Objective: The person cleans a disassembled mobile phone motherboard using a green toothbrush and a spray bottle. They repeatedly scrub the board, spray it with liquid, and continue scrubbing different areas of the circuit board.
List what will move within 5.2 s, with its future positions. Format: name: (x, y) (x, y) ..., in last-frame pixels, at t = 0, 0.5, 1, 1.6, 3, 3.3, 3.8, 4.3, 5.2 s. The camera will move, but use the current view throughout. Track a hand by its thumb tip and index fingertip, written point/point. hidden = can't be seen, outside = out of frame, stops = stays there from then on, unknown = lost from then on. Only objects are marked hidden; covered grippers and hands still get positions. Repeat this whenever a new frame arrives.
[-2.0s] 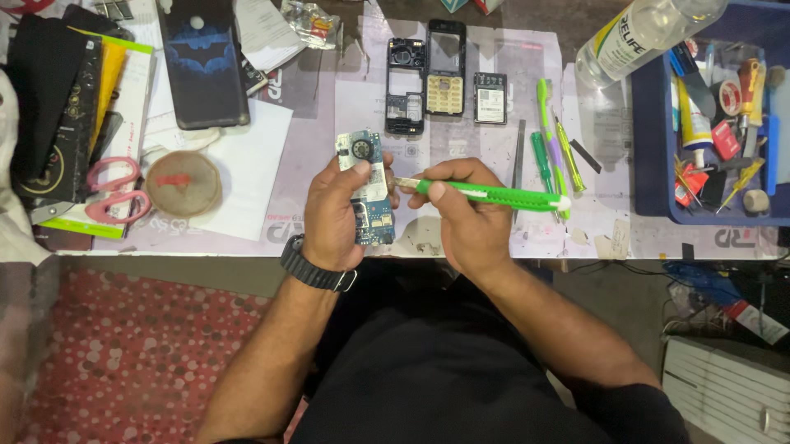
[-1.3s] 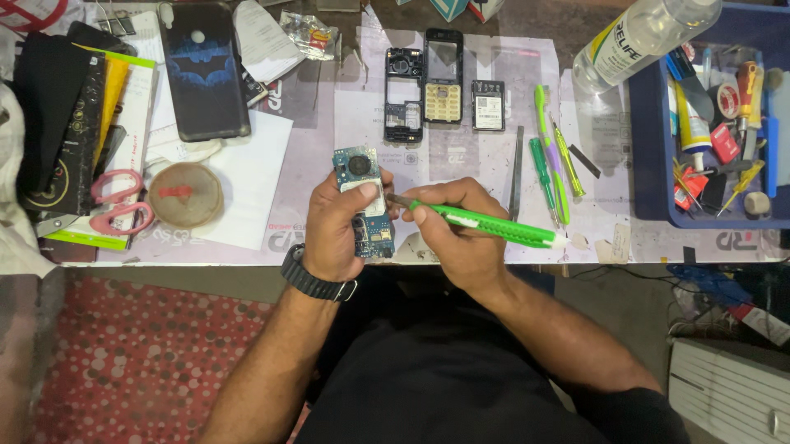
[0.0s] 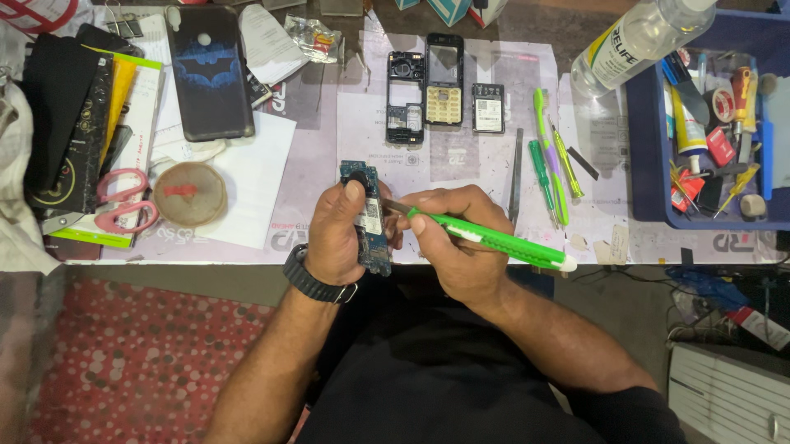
blue phone motherboard: (367, 217) (367, 213) (365, 218) (369, 221) (377, 231) (375, 228) (368, 231) stops
green utility knife: (486, 238) (485, 227) (477, 210) (467, 201) (466, 202) (467, 200) (473, 223) (475, 227) (472, 220)
left hand: (349, 185)/(388, 201) (358, 185)/(389, 176) (348, 177)/(377, 162) (354, 175)/(378, 171) (359, 185)/(379, 178) (357, 184)/(377, 177) (342, 184)/(366, 179) (339, 182)/(364, 181) (344, 187)/(366, 185)
right hand: (417, 219)/(423, 207) (419, 210)/(424, 201) (419, 206)/(423, 196) (425, 198)/(424, 194) (425, 202)/(425, 204) (428, 203)/(429, 205) (419, 221)/(423, 215) stops

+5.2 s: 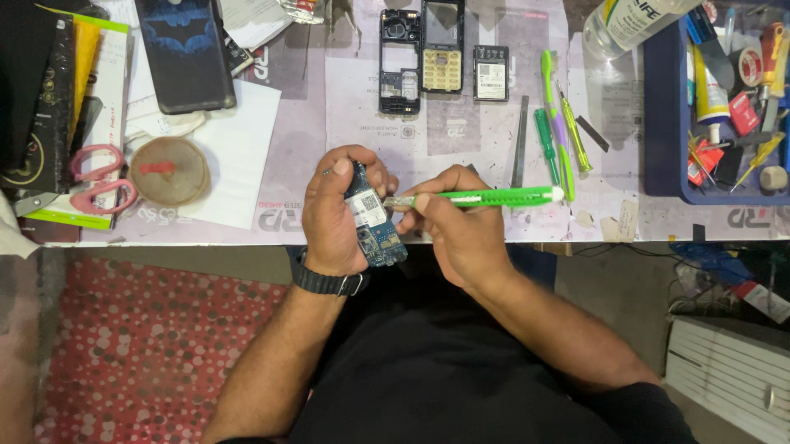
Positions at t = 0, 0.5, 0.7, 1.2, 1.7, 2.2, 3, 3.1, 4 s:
blue phone motherboard: (369, 213) (372, 215) (371, 214) (370, 211) (376, 209) (379, 209) hidden hidden (405, 172)
green utility knife: (479, 199) (476, 196) (481, 197) (485, 203) (406, 224) (406, 217) (470, 160) (468, 155) (459, 175)
metal shield cover with white label: (367, 208) (369, 210) (368, 209) (371, 208) (379, 206) (380, 205) hidden hidden (403, 189)
left hand: (340, 162)/(365, 160) (348, 163)/(370, 158) (344, 163)/(369, 159) (314, 163)/(370, 155) (318, 162)/(383, 152) (323, 162)/(388, 157) (449, 111)/(450, 122) (438, 105)/(444, 113) (372, 91)/(422, 112)
right hand: (421, 198)/(426, 192) (426, 200)/(428, 200) (431, 198)/(435, 195) (440, 202)/(418, 188) (403, 228)/(386, 182) (405, 223)/(395, 186) (427, 208)/(435, 151) (430, 203)/(437, 149) (420, 194)/(436, 174)

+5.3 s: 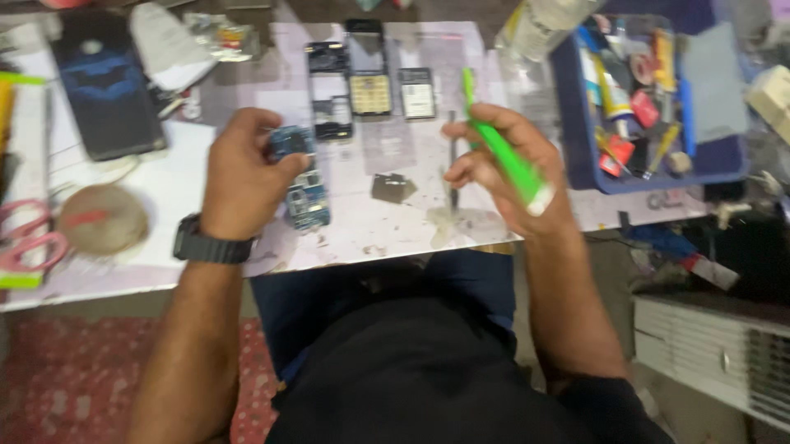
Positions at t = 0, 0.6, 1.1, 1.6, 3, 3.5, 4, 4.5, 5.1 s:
blue phone motherboard: (300, 179) (299, 171) (306, 172) (305, 179) (305, 162) stops
green utility knife: (506, 158) (494, 138) (531, 133) (457, 144) (527, 144) stops
green and purple toothbrush: (472, 105) (472, 105) (472, 105) (472, 105) (513, 100) (498, 158) (613, 121) (613, 122) (562, 136)
left hand: (304, 160)/(284, 126) (281, 150)/(279, 123) (290, 151)/(289, 124) (290, 157)/(287, 128) (279, 135)/(268, 129) (277, 129)/(267, 127) (445, 181)/(439, 141) (517, 148)/(514, 109) outside
right hand: (474, 169)/(474, 111) (504, 120)/(462, 115) (540, 134)/(519, 105) (478, 142)/(488, 103) (508, 96)/(518, 95) (490, 138)/(503, 138) (613, 113)/(605, 92) (615, 131)/(607, 114) (567, 139)/(554, 119)

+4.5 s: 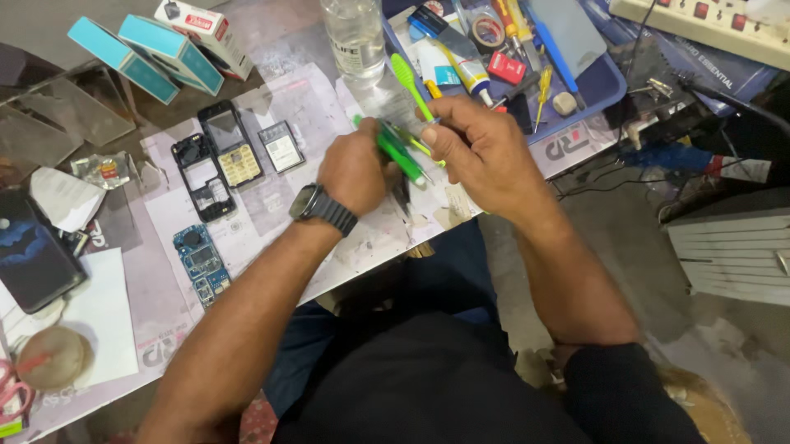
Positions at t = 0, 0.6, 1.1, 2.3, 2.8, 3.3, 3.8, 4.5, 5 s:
blue phone motherboard: (204, 265) (204, 265) (204, 265) (204, 265) (204, 265) (204, 265) (204, 265) (175, 259) (126, 276)
green and purple toothbrush: (431, 121) (415, 144) (404, 154) (379, 122) (369, 121) (373, 127) (302, 241) (281, 256) (267, 270)
clear spray bottle: (355, 35) (355, 35) (356, 34) (342, 69) (346, 70) (347, 71) (323, 74) stops
left hand: (394, 164)/(376, 132) (339, 7)/outside (381, 49)/outside outside/(344, 4) (328, 10)/(347, 22) (322, 10)/(340, 8) (169, 244)/(102, 241) (199, 268)/(137, 260) (124, 272)/(132, 259)
right hand: (426, 132)/(423, 116) (404, 149)/(393, 134) (402, 143)/(379, 132) (378, 109)/(373, 64) (364, 112)/(365, 68) (373, 110)/(366, 66) (306, 250)/(285, 204) (280, 267)/(266, 225) (265, 281)/(246, 258)

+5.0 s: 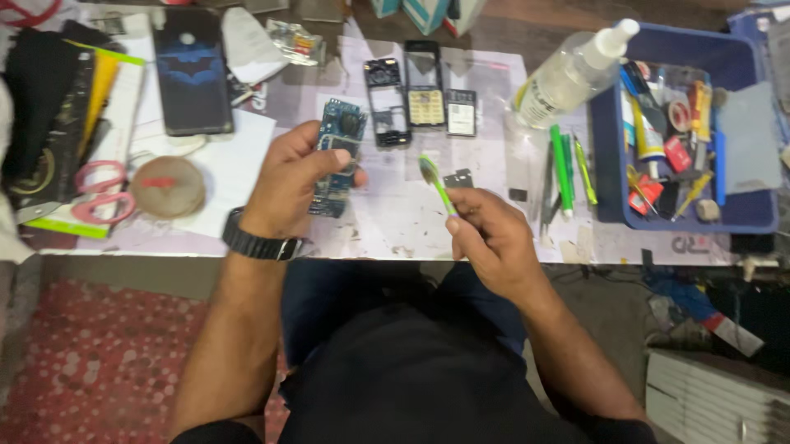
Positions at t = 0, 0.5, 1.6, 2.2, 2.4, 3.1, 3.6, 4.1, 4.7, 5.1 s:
blue phone motherboard: (336, 158) (364, 178) (357, 170) (347, 136) (340, 135) (342, 135) (341, 133) (353, 125) (355, 136) (360, 135)
green and purple toothbrush: (454, 216) (421, 206) (473, 198) (450, 175) stops
clear spray bottle: (568, 79) (568, 79) (568, 79) (568, 79) (560, 101) (549, 95) (548, 89) (557, 42) (503, 255) (445, 213)
left hand: (345, 154)/(348, 146) (311, 122)/(394, 133) (284, 112)/(387, 128) (334, 87)/(383, 96) (325, 86)/(374, 95) (326, 87)/(374, 95) (322, 87)/(373, 92) (324, 84)/(376, 93) (330, 86)/(382, 95) (329, 88)/(371, 104)
right hand: (446, 224)/(442, 197) (426, 210)/(414, 191) (453, 205)/(461, 180) (550, 88)/(675, 40) (553, 106)/(600, 45) (521, 109)/(583, 46) (518, 92)/(591, 39) (517, 45)/outside (555, 218)/(494, 111) (419, 207)/(443, 118)

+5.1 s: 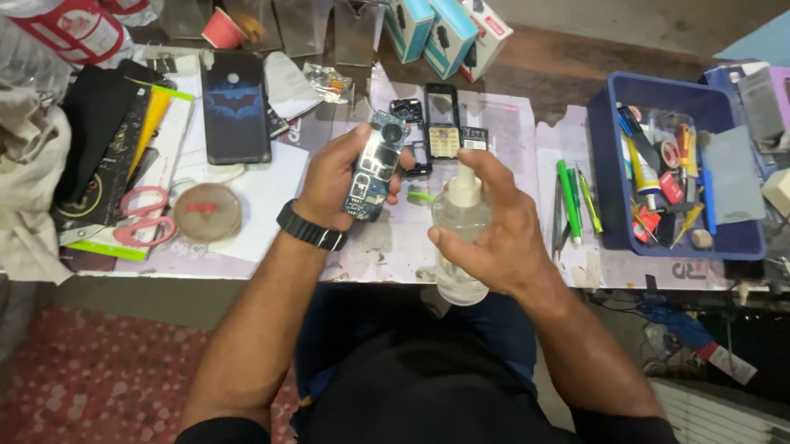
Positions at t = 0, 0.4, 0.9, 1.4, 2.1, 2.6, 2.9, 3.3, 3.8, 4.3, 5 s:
clear spray bottle: (460, 241) (439, 244) (425, 241) (443, 220) (458, 191) (449, 241) (430, 259) (438, 252) (582, 130) (560, 125) (560, 125)
left hand: (357, 124)/(393, 139) (359, 124)/(393, 136) (361, 125)/(394, 138) (364, 125)/(398, 144) (365, 127)/(403, 138) (347, 121)/(386, 129) (339, 121)/(379, 130) (341, 122)/(382, 129) (354, 123)/(396, 135) (342, 121)/(390, 129) (333, 119)/(403, 129)
right hand: (439, 234)/(465, 154) (410, 240)/(426, 171) (400, 247)/(407, 179) (417, 221)/(438, 151) (428, 200)/(461, 121) (418, 243)/(437, 167) (403, 267)/(411, 197) (409, 258)/(432, 188) (553, 116)/(651, 66) (483, 221)/(485, 199) (441, 228)/(424, 206)

